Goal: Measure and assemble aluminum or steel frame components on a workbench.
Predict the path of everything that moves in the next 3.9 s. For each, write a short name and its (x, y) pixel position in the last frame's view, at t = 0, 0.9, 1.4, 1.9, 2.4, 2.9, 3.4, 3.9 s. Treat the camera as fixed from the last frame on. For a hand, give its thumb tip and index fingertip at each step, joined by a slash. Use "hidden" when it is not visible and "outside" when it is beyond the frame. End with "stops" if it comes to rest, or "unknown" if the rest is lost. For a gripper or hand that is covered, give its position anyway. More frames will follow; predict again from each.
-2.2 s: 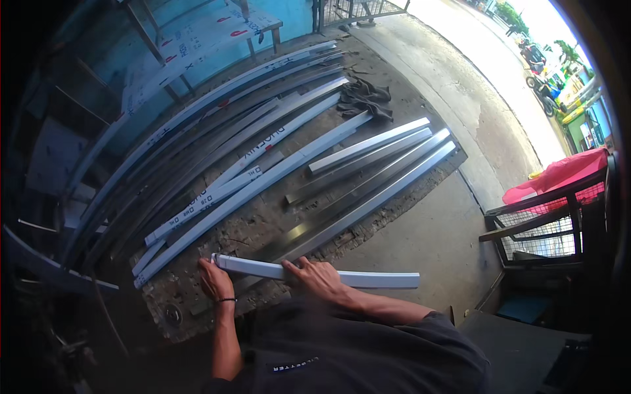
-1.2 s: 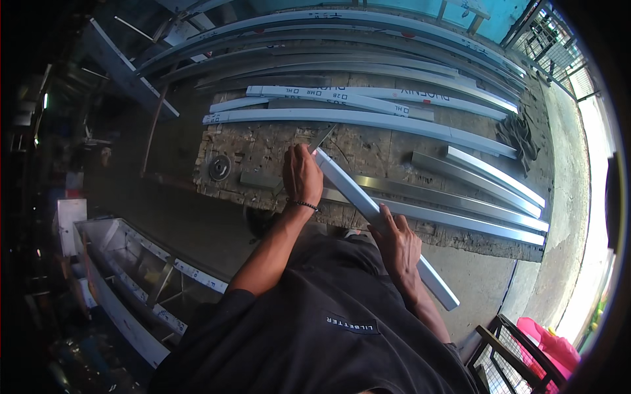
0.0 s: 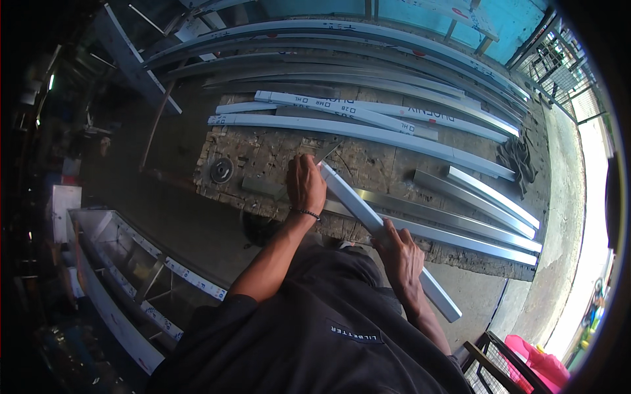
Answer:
square metal tube with white film: (383, 232) (394, 222) (368, 195) (345, 185) (350, 189) stops
pointed metal blade: (322, 160) (243, 214) (219, 233) (227, 241) (278, 164) stops
left hand: (317, 163)/(310, 160) (303, 159)/(297, 163) (229, 229)/(228, 234) (231, 237)/(234, 243) (274, 169)/(272, 172) (280, 171)/(276, 176) (284, 173)/(282, 178) (279, 167)/(277, 173)
right hand: (377, 244)/(386, 219) (388, 235)/(402, 214) (370, 215)/(379, 193) (340, 197)/(351, 177) (336, 194)/(350, 188) stops

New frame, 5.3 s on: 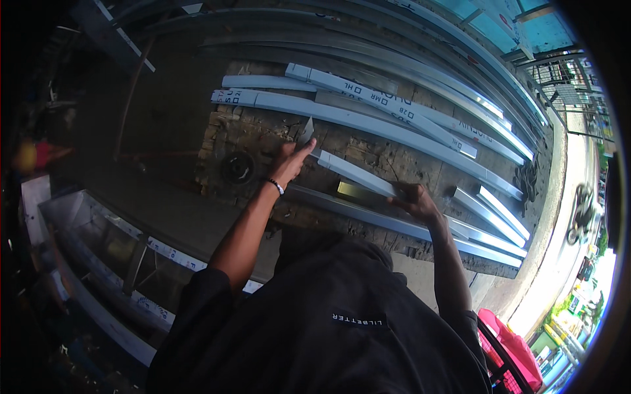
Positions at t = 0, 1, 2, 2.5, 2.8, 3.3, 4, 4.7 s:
square metal tube with white film: (386, 190) (383, 190) (380, 191) (386, 194) (387, 196) (385, 192) (364, 193) (384, 196)
pointed metal blade: (305, 137) (301, 133) (304, 137) (316, 149) (314, 151) (308, 151) (326, 151) (318, 151)
strip of protective film: hidden hidden hidden (340, 167) (345, 175) (364, 184) hidden hidden
left hand: (313, 140)/(300, 156) (315, 146)/(306, 166) (317, 151)/(303, 172) (326, 164)/(311, 180) (325, 163)/(308, 184) (321, 164)/(305, 181) (328, 162)/(320, 170) (325, 165)/(315, 172)
right hand: (389, 202)/(391, 184) (325, 175)/(327, 175) (330, 178)/(331, 175) (348, 176)/(357, 168) (344, 175)/(344, 168) (394, 188)/(392, 185) (261, 243)/(257, 239) (294, 250)/(284, 240)

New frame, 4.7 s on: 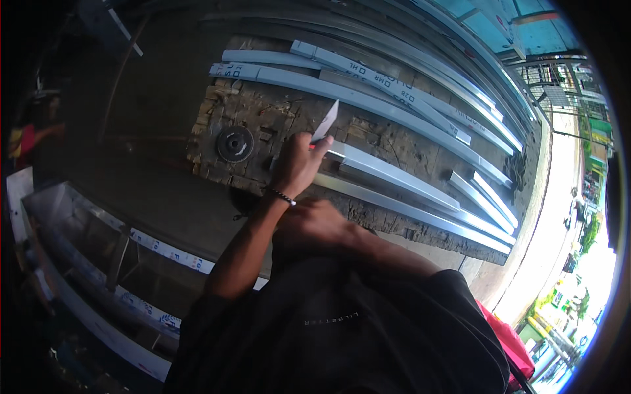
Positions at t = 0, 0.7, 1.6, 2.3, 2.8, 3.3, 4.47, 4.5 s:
square metal tube with white film: (390, 173) (393, 175) (406, 190) stops
pointed metal blade: (324, 125) (308, 148) (309, 151) (320, 159) (317, 160) (316, 159) (314, 153) (315, 153)
left hand: (332, 139)/(319, 148) (309, 155)/(295, 163) (307, 155)/(296, 168) (317, 159)/(302, 177) (316, 158)/(300, 177) (315, 160)/(298, 178) (310, 155)/(294, 162) (310, 155)/(294, 160)
right hand: (294, 231)/(284, 220) (371, 175)/(385, 164) (369, 174)/(383, 180) stops

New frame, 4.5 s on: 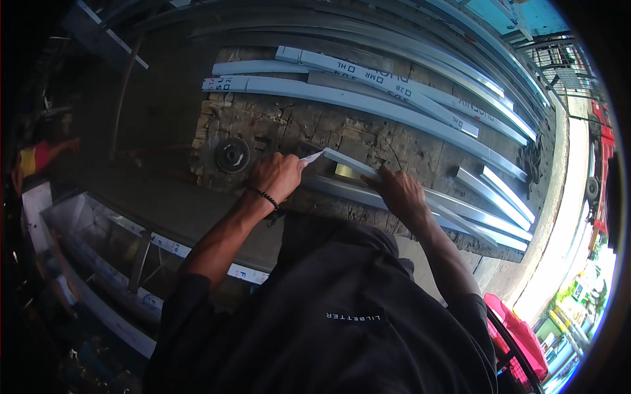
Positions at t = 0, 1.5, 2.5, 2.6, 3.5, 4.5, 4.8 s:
pointed metal blade: (310, 159) (313, 132) hidden hidden (311, 129) (314, 152) (309, 172)
left hand: (304, 161)/(290, 167) (309, 142)/(300, 142) (318, 144)/(315, 138) (319, 136)/(316, 131) (317, 142)/(313, 141) (316, 165)/(313, 171) (309, 181)/(305, 186)

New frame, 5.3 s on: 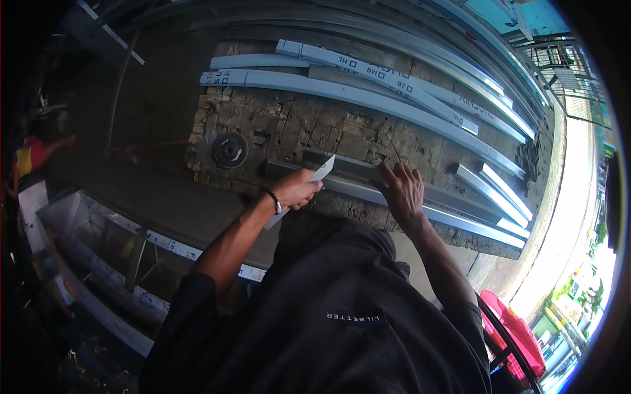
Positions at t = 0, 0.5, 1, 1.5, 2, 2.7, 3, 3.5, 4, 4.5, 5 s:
right hand: (375, 183)/(383, 166) (376, 182)/(384, 166) (376, 183)/(383, 166) (373, 186)/(382, 169) (373, 184)/(382, 169) (371, 183)/(380, 171) (369, 181)/(377, 174) (368, 177)/(376, 177) (368, 176)/(374, 181) stops

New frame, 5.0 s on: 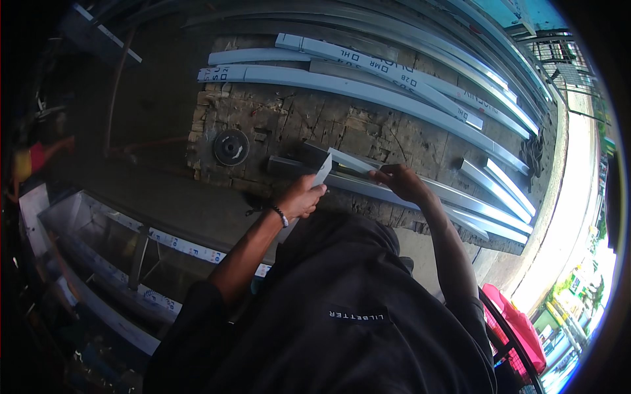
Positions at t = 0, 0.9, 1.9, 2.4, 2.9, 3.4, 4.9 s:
square metal tube with white film: (408, 186) (392, 174) (394, 178) (397, 179) (397, 176) (395, 161) (362, 147)
pointed metal blade: (320, 174) (300, 122) (315, 120) (316, 134) (317, 136) (303, 139) (239, 117)
strip of protective film: hidden hidden hidden (349, 157) (351, 154) (392, 158) (458, 189)
left hand: (327, 186)/(322, 190) (310, 135)/(304, 147) (318, 142)/(310, 155) (319, 149)/(313, 158) (322, 148)/(318, 157) (309, 146)/(310, 153) (248, 112)/(246, 119)
right hand: (371, 172)/(376, 176) (357, 163)/(364, 155) (346, 164)/(345, 162) (364, 155)/(366, 152) (353, 152)/(359, 151) (409, 160)/(413, 165) (503, 212)/(501, 216)

